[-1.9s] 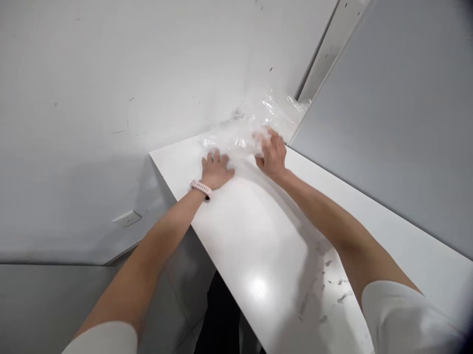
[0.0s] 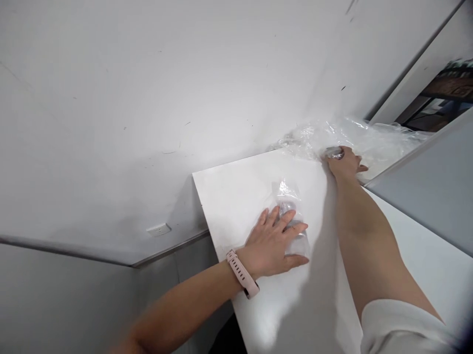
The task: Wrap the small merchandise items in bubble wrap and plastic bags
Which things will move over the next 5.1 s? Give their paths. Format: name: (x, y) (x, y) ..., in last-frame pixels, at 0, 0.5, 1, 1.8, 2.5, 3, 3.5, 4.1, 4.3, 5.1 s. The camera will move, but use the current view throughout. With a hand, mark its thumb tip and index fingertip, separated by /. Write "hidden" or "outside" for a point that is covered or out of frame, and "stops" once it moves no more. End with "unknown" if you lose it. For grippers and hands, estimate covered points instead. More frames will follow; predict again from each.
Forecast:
small clear plastic packaging: (290, 216) (286, 201) outside outside stops
large clear plastic bag: (344, 148) (356, 206) hidden hidden hidden hidden hidden hidden hidden hidden
small dark round items: (288, 209) (286, 202) outside outside stops
left hand: (311, 263)/(307, 227) (314, 254)/(302, 220) outside unknown
right hand: (330, 155)/(340, 146) (366, 178)/(355, 184) unknown

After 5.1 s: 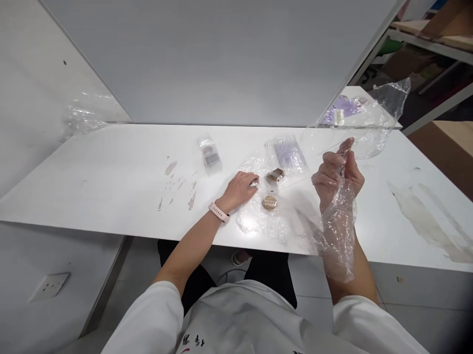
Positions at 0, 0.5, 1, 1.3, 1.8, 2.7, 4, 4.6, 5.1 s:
large clear plastic bag: (318, 192) (319, 193) (329, 196) (325, 201) (324, 207) (329, 198) (119, 196) (125, 181) (125, 181)
round gold item: (269, 202) (278, 205) (256, 179) hidden hidden (235, 149) stops
square brown item: (275, 176) (275, 176) (275, 176) (276, 180) (265, 170) (241, 160) stops
round pink item: (253, 183) hidden hidden hidden hidden (223, 141) stops
purple card: (288, 154) (288, 154) (288, 154) (288, 154) (288, 154) (288, 154) (287, 153) (284, 163) (271, 183)
strip of clear plastic pouches: (287, 153) (287, 153) (287, 153) (287, 153) (287, 153) (287, 153) (284, 154) (282, 164) (288, 172)
left hand: (255, 187)/(261, 180) (282, 221)/(286, 210) (259, 177)/(260, 173) (277, 183)/(281, 175) (266, 179)/(269, 166) (250, 191)/(241, 188) (164, 178)/(154, 170) (263, 181)/(269, 172) (278, 193)/(272, 176)
right hand: (346, 153)/(338, 137) (341, 152)/(331, 136) (350, 153)/(341, 138) (335, 156)/(322, 148) (333, 157)/(324, 154) (349, 159)/(341, 153) (273, 170)/(287, 156) (294, 169)/(293, 178) (313, 164)/(310, 166)

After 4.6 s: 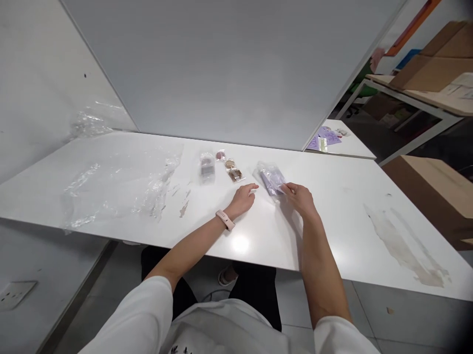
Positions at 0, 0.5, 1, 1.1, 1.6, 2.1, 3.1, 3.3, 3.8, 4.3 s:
purple card: (273, 180) (261, 197) (261, 188) (263, 194) (253, 201) (251, 208) (224, 159) (239, 166) (258, 186) (254, 183)
strip of clear plastic pouches: (271, 180) (276, 188) (290, 185) (289, 191) (294, 212) (289, 224) (284, 221) (284, 224) (281, 229) (279, 229)
left hand: (253, 195)/(260, 187) (266, 207)/(262, 191) (263, 207)/(264, 193) (264, 206)/(265, 193) (257, 182)/(263, 181) (244, 190)/(248, 172) (218, 168)/(225, 150) (230, 177)/(242, 158) (257, 202)/(260, 181) (229, 210)/(221, 194)
right hand: (282, 186)/(281, 194) (298, 182)/(295, 184) (254, 197)/(249, 196) (274, 189)/(269, 191) (268, 183)/(263, 195) (266, 196)/(264, 195) (269, 195)/(263, 194) (264, 200)/(259, 200) (262, 205)/(256, 206) (281, 193)/(277, 195)

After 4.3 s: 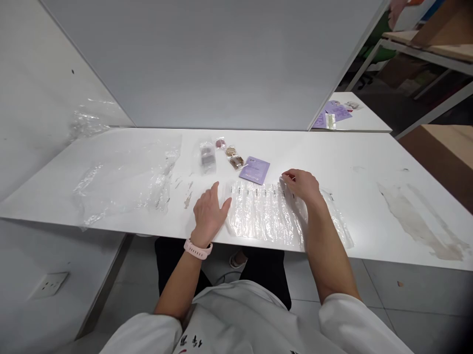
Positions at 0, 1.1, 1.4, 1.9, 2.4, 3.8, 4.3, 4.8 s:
round gold item: (231, 151) (231, 151) (231, 151) (231, 151) (231, 151) (310, 185) (312, 183) hidden
square brown item: (236, 162) (236, 162) (236, 162) (236, 162) (236, 162) (315, 192) (316, 192) hidden
round pink item: (220, 144) (220, 144) (220, 144) (220, 144) (220, 144) (304, 179) (307, 176) hidden
purple card: (254, 170) (254, 170) (254, 170) (254, 170) (254, 170) (288, 163) (297, 166) (327, 159)
strip of clear plastic pouches: (285, 213) (275, 201) (279, 214) (265, 209) (108, 180) (113, 190) stops
left hand: (232, 198)/(223, 183) (281, 226)/(278, 192) (257, 216)/(257, 201) (266, 227)/(256, 197) (121, 184)/(91, 162) (295, 188)/(285, 157) (299, 177)/(298, 163) (325, 180)/(323, 162)
right hand: (285, 177)/(282, 179) (271, 217)/(264, 213) (312, 209)/(311, 201) (253, 228)/(250, 212) (233, 190)/(231, 177) (304, 190)/(308, 174) (303, 193)/(313, 170) (330, 170)/(330, 160)

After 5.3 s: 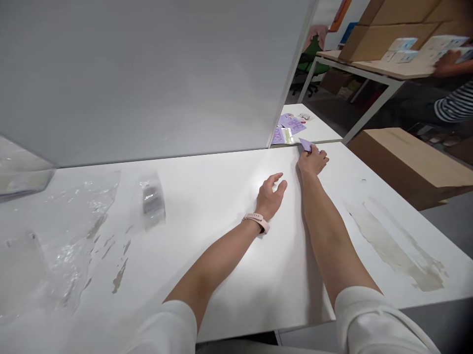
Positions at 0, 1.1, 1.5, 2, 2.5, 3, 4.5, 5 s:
small clear plastic packaging: (153, 201) (153, 201) (153, 201) (159, 193) (204, 211) (200, 222) (182, 237) (188, 225)
purple card: (305, 145) (289, 124) (288, 130) stops
small dark round items: (153, 202) (153, 202) (153, 202) (179, 208) (206, 215) (201, 224) hidden (215, 218)
left hand: (284, 181)/(283, 175) (276, 176)/(281, 176) (277, 183)/(281, 179) (182, 200)/(177, 185) (212, 236)/(210, 215) (182, 227)/(177, 208) (167, 222)/(163, 235) (152, 224)/(143, 210)
right hand: (306, 152)/(310, 146) (289, 125)/(278, 130) (292, 169)/(292, 160) (250, 210)/(249, 196) unknown

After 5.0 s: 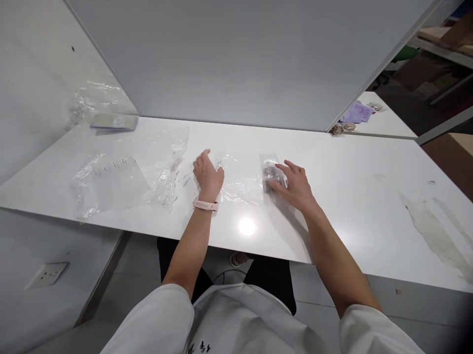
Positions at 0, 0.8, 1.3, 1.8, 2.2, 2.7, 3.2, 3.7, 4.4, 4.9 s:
small clear plastic packaging: (245, 178) (243, 174) (245, 179) (252, 179) (252, 180) (256, 180) (255, 181) (256, 182) (259, 182) (266, 182)
small dark round items: (272, 177) (273, 172) (280, 179) (290, 173) (286, 175) (280, 176) (278, 182) (279, 189) (276, 183) (337, 162)
left hand: (222, 168)/(219, 155) (261, 188)/(266, 175) (250, 185)/(253, 176) (243, 178)/(245, 182) (253, 180)/(250, 170) (256, 193)/(260, 182) (251, 181)/(255, 187) (250, 181)/(253, 188) (250, 181)/(254, 186) (248, 182)/(255, 182)
right hand: (271, 183)/(273, 167) (276, 188)/(268, 171) (273, 185)/(278, 166) (299, 180)/(303, 159) (287, 176)/(285, 164) (286, 179)/(290, 163) (274, 197)/(269, 189) (277, 200)/(272, 194) (273, 188)/(268, 177) (332, 156)/(337, 149)

